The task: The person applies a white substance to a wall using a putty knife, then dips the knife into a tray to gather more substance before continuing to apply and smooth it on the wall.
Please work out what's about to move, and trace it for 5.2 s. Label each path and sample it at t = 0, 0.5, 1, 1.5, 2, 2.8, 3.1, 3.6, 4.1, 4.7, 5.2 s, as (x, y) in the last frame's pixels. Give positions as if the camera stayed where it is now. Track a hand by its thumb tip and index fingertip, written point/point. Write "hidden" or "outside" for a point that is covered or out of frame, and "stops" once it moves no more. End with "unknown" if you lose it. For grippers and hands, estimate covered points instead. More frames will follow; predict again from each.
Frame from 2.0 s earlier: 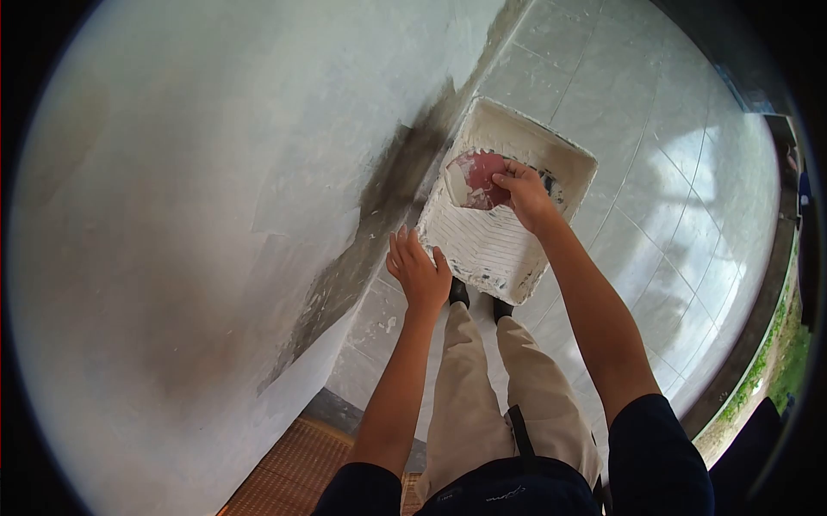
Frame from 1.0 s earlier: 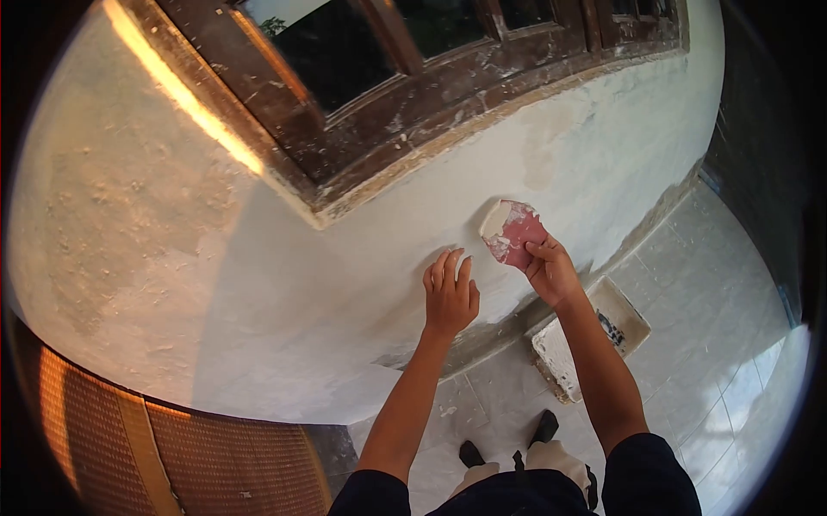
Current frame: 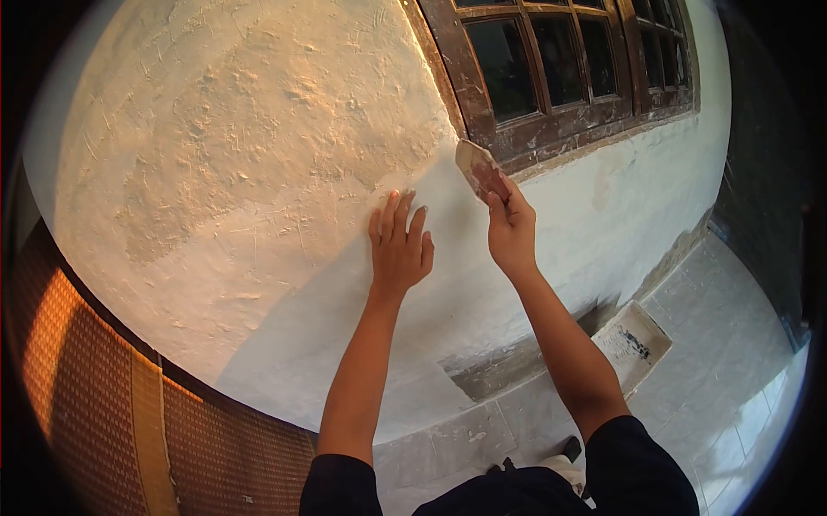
red plastic putty knife: (478, 169) (444, 169) (465, 155) (453, 97) (463, 88) (458, 131) (442, 134) (454, 115) (488, 104) (490, 116) (460, 126)
left hand: (424, 233)/(420, 208) (396, 181)/(387, 167) (398, 177)/(386, 163) (403, 171)/(391, 158) (405, 173)/(393, 160) stops
right hand: (491, 197)/(488, 171) (446, 201)/(439, 176) (495, 167)/(481, 123) (472, 94)/(434, 58) (485, 87)/(466, 38) (479, 135)/(457, 91) (467, 128)/(450, 85) (479, 116)/(472, 68) (503, 111)/(513, 69) (502, 124)/(507, 80) (484, 127)/(480, 83)

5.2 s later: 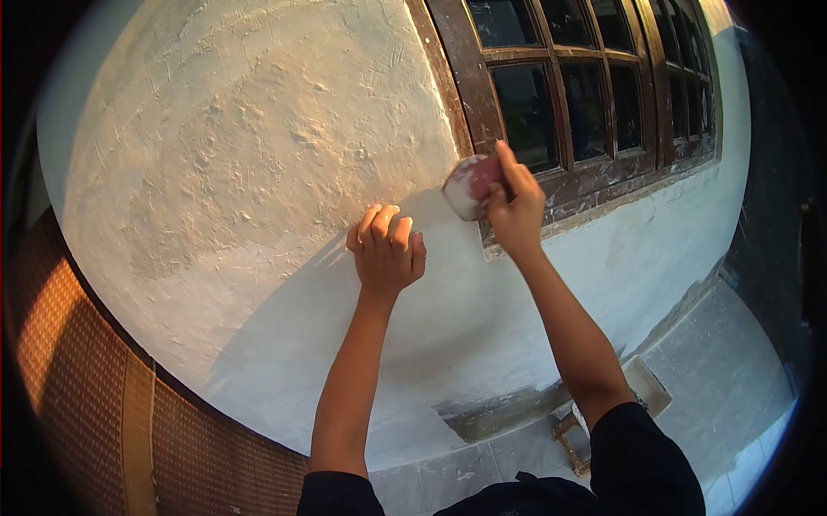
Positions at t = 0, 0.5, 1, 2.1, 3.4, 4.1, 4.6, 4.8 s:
red plastic putty knife: (474, 186) (474, 204) (507, 155) (477, 177) (513, 181) (481, 202) (505, 203) (513, 201)
right hand: (500, 187)/(500, 140) (499, 204)/(490, 159) (525, 164)/(540, 119) (501, 177)/(500, 131) (522, 191)/(532, 149) (505, 204)/(503, 160) (524, 210)/(541, 170) (527, 214)/(538, 174)

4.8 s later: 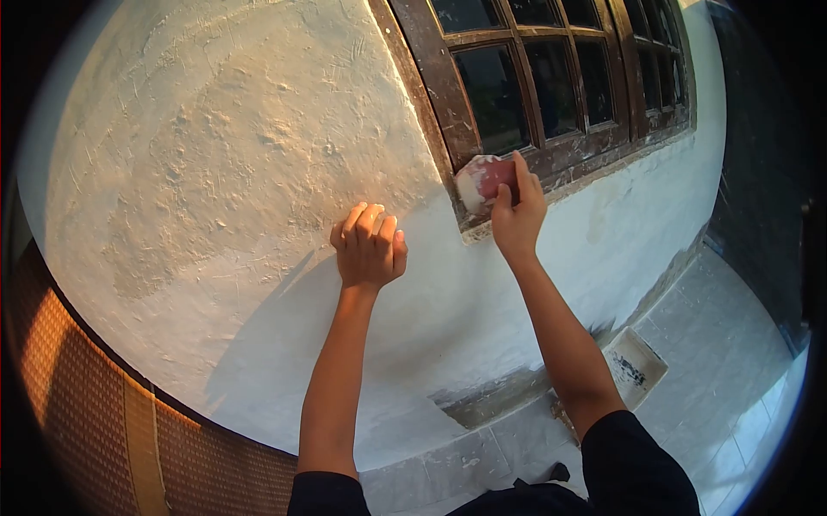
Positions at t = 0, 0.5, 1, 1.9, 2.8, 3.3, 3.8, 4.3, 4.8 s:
red plastic putty knife: (486, 182) (556, 242) (629, 295) (667, 347) (641, 346) (629, 344) (619, 352) (622, 345) (636, 352)
left hand: (397, 231)/(389, 217) (478, 275)/(484, 261) (585, 335)/(591, 319) (630, 367)/(636, 351) (607, 371)/(610, 355) (593, 380)/(593, 360) (582, 381)/(562, 374) (582, 383)/(559, 385) (583, 384)/(558, 385)
right hand: (501, 194)/(508, 153) (571, 243)/(579, 212) (641, 296)/(647, 283) (675, 348)/(678, 341) (646, 348)/(648, 343) (633, 352)/(631, 343) (620, 361)/(619, 349) (627, 353)/(623, 344) (639, 361)/(638, 351)

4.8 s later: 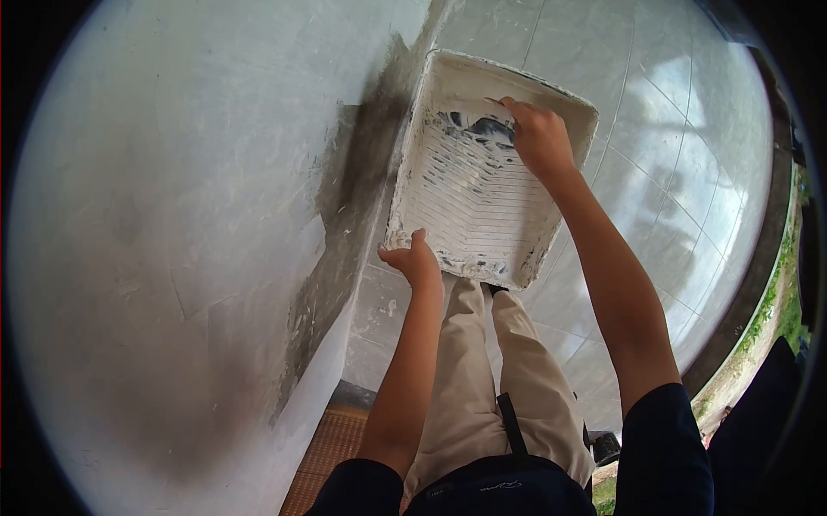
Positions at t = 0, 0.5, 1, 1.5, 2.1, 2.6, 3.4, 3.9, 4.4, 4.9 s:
red plastic putty knife: (499, 103) (452, 129) (452, 105) (481, 115) (484, 136) (469, 189) (246, 422) outside hidden hidden
right hand: (518, 123)/(502, 100) (475, 148)/(455, 125) (477, 116)/(456, 103) (490, 109)/(480, 94) (490, 127)/(486, 113) (483, 177)/(474, 169) (277, 437)/(240, 408) outside unknown

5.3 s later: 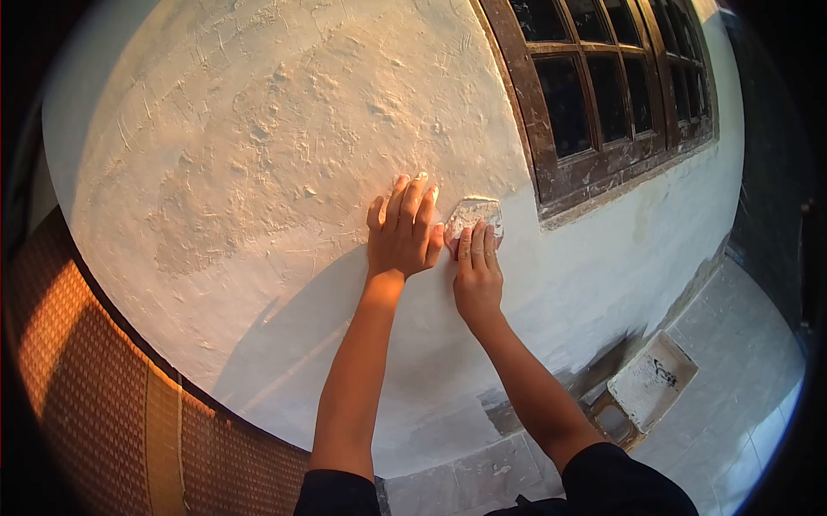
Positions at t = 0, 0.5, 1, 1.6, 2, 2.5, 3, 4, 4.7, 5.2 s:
red plastic putty knife: (474, 222) (513, 209) (487, 193) (494, 142) (487, 179) (514, 131) (499, 176) (501, 145) (533, 145) (475, 187)
left hand: (436, 222)/(429, 188) (439, 214)/(431, 181) (443, 196)/(431, 165) (441, 196)/(426, 169) stops
right hand: (465, 253)/(470, 227) (538, 220)/(531, 189) (505, 186)/(482, 163) (515, 136)/(499, 107) (506, 170)/(485, 143) (535, 129)/(530, 87) (521, 169)/(497, 136) (523, 140)/(504, 102) (552, 150)/(556, 110) (508, 171)/(490, 135)

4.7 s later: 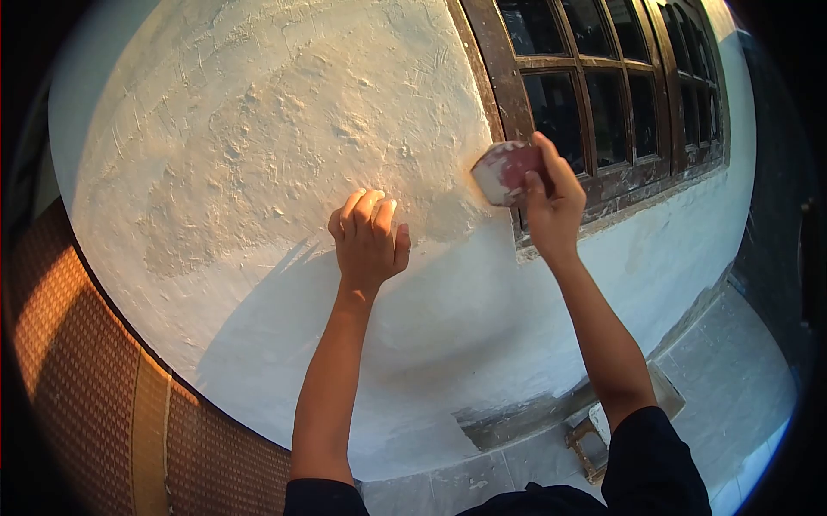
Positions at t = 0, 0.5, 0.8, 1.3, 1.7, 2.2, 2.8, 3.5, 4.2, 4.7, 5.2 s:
red plastic putty knife: (507, 173) (438, 217) (449, 198) (506, 155) (479, 173) (492, 156) (478, 149) (473, 166) (475, 202) (549, 172) (494, 189)
right hand: (529, 178)/(535, 135) (477, 200)/(456, 161) (474, 197)/(456, 157) (520, 159)/(524, 118) (502, 168)/(490, 126) (511, 151)/(499, 113) (495, 151)/(467, 121) (498, 158)/(472, 128) (496, 198)/(480, 164) (553, 179)/(561, 148) (515, 185)/(511, 150)

